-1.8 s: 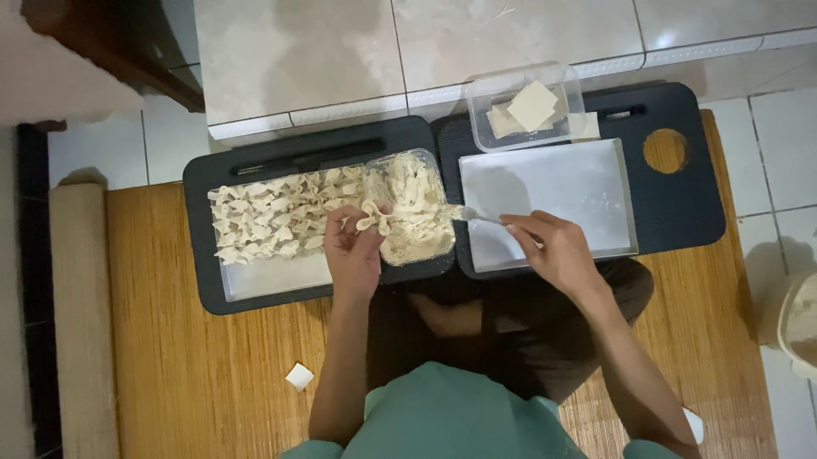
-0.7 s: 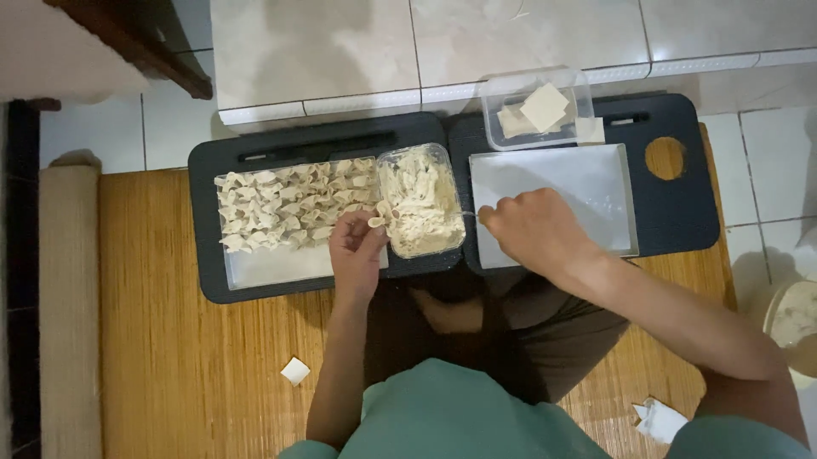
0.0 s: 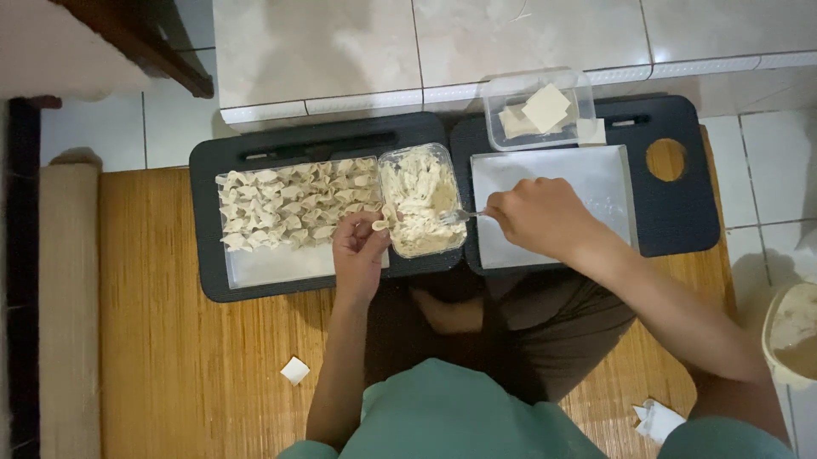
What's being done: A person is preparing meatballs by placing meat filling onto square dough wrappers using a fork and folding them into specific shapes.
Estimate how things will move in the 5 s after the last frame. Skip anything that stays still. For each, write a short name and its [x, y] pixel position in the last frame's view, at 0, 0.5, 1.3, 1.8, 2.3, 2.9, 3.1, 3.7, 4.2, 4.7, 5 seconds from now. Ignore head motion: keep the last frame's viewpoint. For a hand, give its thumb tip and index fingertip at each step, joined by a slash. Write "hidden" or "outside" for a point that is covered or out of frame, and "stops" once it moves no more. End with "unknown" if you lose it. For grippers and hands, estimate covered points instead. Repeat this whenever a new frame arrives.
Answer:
metal fork: [475, 214] [465, 220] [471, 212] [463, 214] [467, 218] [468, 208] [462, 209] [468, 204] [463, 224] [472, 229] [477, 231]
right hand: [496, 208]/[499, 212] [489, 211]/[499, 230] [514, 213]/[502, 218] [503, 233]/[503, 228] [517, 237]/[511, 231] [490, 207]/[494, 215] [483, 207]/[483, 214] [499, 196]/[491, 203] [504, 222]/[488, 220] [512, 227]/[496, 225] [529, 231]/[510, 230]

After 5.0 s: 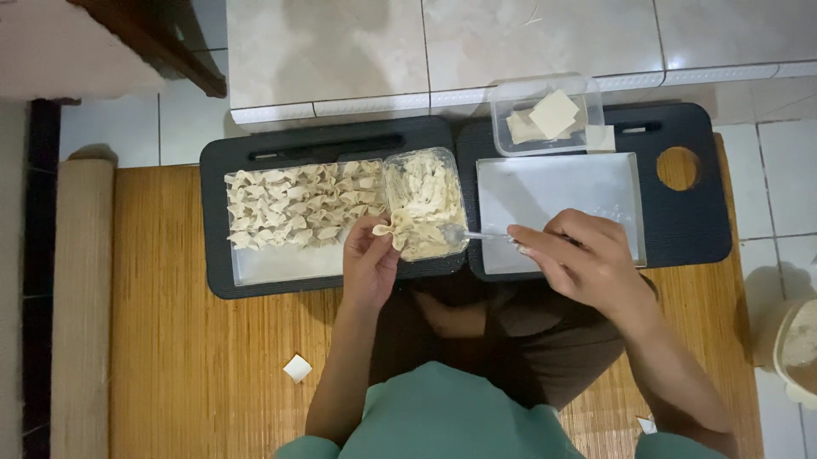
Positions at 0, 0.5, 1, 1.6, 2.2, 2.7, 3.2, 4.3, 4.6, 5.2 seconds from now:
metal fork: [477, 236] [474, 230] [486, 223] [473, 238] [473, 230] [484, 212] [474, 230] hidden hidden hidden
flower-shaped folded dumpling: [394, 231] [397, 229] [399, 227] [400, 228] [400, 227] [387, 218] [405, 222] [450, 245] [458, 250] [427, 253]
left hand: [389, 231]/[383, 226] [390, 231]/[383, 228] [391, 232]/[385, 227] [392, 232]/[386, 228] [394, 231]/[386, 224] [384, 224]/[379, 214] [401, 235]/[393, 228] [440, 243]/[444, 240] [455, 251]/[454, 249] [426, 256]/[421, 254]
right hand: [529, 237]/[510, 235] [518, 237]/[504, 232] [538, 234]/[524, 228] [523, 245]/[504, 242] [523, 235]/[504, 232] [513, 223]/[502, 219] [478, 234]/[476, 213] [463, 236]/[454, 230] [470, 236]/[460, 233] [438, 244]/[431, 243]

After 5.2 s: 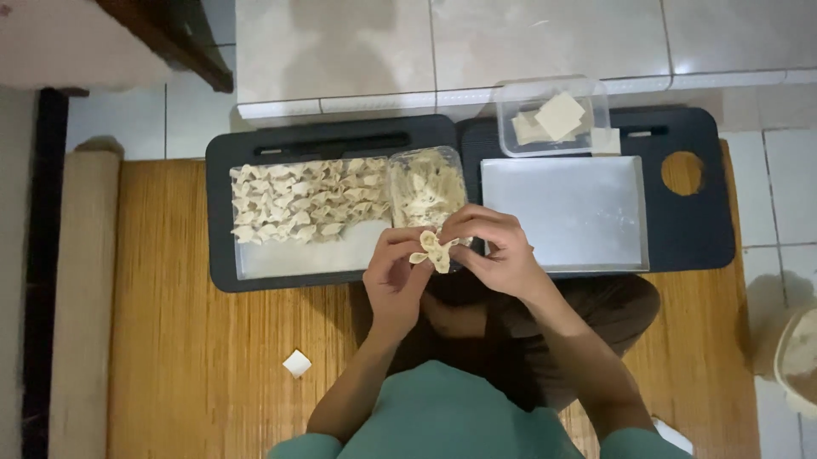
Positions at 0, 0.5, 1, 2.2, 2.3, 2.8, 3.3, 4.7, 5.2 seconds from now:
metal fork: hidden [443, 223] [466, 225] [502, 235] [502, 236] [495, 235] [487, 241] stops
flower-shaped folded dumpling: [434, 251] [392, 231] [408, 227] [419, 236] [418, 236] [417, 238] [415, 240] [412, 242] [407, 239]
left hand: [434, 254]/[428, 251] [391, 236]/[386, 228] [397, 231]/[400, 226] [409, 236]/[411, 230] [409, 238]/[411, 229] [409, 242]/[409, 230] [410, 243]/[411, 235] [425, 245]/[389, 225] [422, 240]/[383, 225]
right hand: [445, 242]/[439, 241] [431, 229]/[419, 212] [495, 235]/[489, 229] [540, 246]/[518, 233] [539, 249]/[518, 236] [545, 247]/[518, 237] [539, 246]/[510, 242] [531, 252]/[509, 250] [535, 255]/[508, 248]

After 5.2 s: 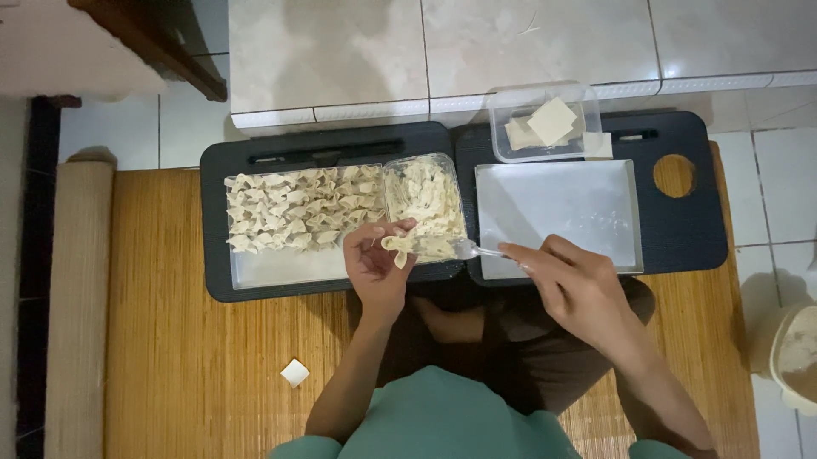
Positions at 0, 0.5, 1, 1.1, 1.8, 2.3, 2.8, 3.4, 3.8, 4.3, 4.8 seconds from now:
metal fork: [484, 251] [486, 252] [484, 243] [488, 241] [469, 235] stops
flower-shaped folded dumpling: [401, 246] [395, 237] [397, 233] [396, 234] [426, 243] [434, 252] [426, 254] [419, 262] [390, 261] [355, 232] [348, 229]
left hand: [416, 246]/[377, 233] [408, 236]/[372, 229] [391, 238]/[374, 233] [390, 240]/[369, 239] [422, 249]/[393, 255] [424, 264]/[406, 266] [419, 263]/[377, 234] [416, 267]/[372, 248] [387, 263]/[349, 248] [283, 276]/[259, 266] [309, 258]/[310, 254]
right hand: [527, 260]/[501, 254] [525, 262]/[503, 252] [520, 252]/[501, 244] [526, 252]/[507, 244] [453, 265]/[457, 240] [441, 253]/[442, 248] [430, 255]/[432, 248] [421, 259]/[428, 260] [398, 259]/[393, 251] [353, 238]/[357, 236] [359, 238]/[356, 233]

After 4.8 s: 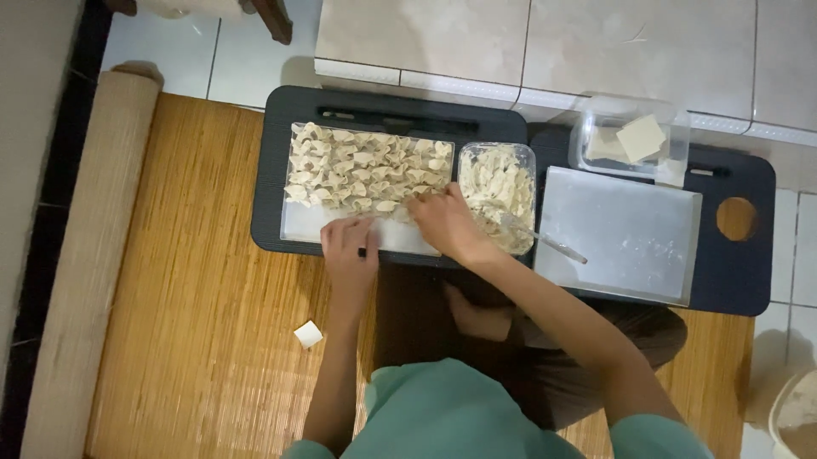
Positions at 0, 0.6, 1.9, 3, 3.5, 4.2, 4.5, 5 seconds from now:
left hand: [370, 228]/[373, 224] [372, 210]/[379, 207] [360, 212]/[373, 199] [636, 350]/[672, 295] [368, 169]/[387, 136] [264, 290]/[335, 216] [286, 237]/[351, 165] [408, 190]/[466, 151]
right hand: [418, 219]/[415, 213] [416, 212]/[412, 214] [424, 211]/[424, 212] [745, 320]/[728, 243] outside outside outside [705, 190]/[715, 177]

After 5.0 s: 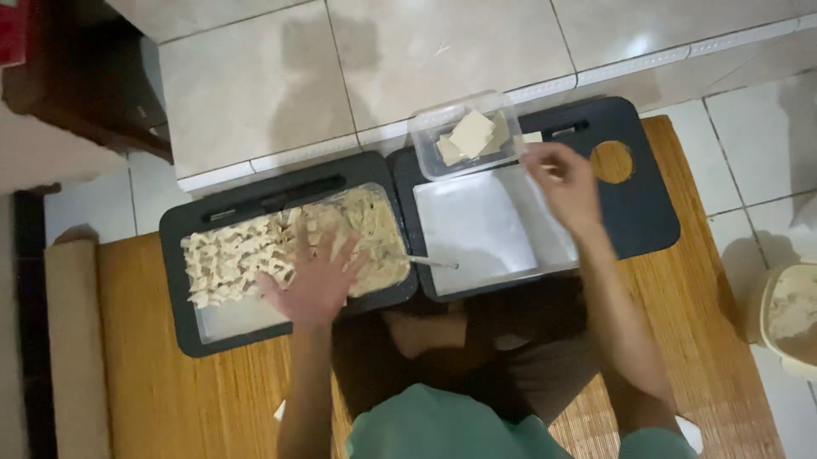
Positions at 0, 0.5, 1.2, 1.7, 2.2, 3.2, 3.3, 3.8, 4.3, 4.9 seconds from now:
metal fork: [415, 259] [415, 259] [415, 259] [415, 259] [413, 260] [398, 235] [405, 239] [410, 246] [413, 253] [403, 230]
square dough wrapper: [472, 133] [472, 133] [472, 130] [486, 125] [352, 244] [311, 306] [315, 310] [331, 329] stops
left hand: [254, 275]/[296, 220] [272, 279]/[303, 232] [257, 295]/[282, 246] [330, 265]/[353, 242] [336, 243]/[361, 225] [303, 305]/[305, 278] [305, 310]/[310, 282] [318, 327]/[333, 298] stops
right hand: [523, 166]/[527, 152] [468, 142]/[480, 124] [481, 128]/[481, 126] [507, 128]/[497, 141] [406, 253]/[404, 245] [422, 248]/[396, 244] [430, 247]/[408, 247] [424, 248]/[426, 260] [410, 243]/[419, 250] [412, 232]/[417, 238]

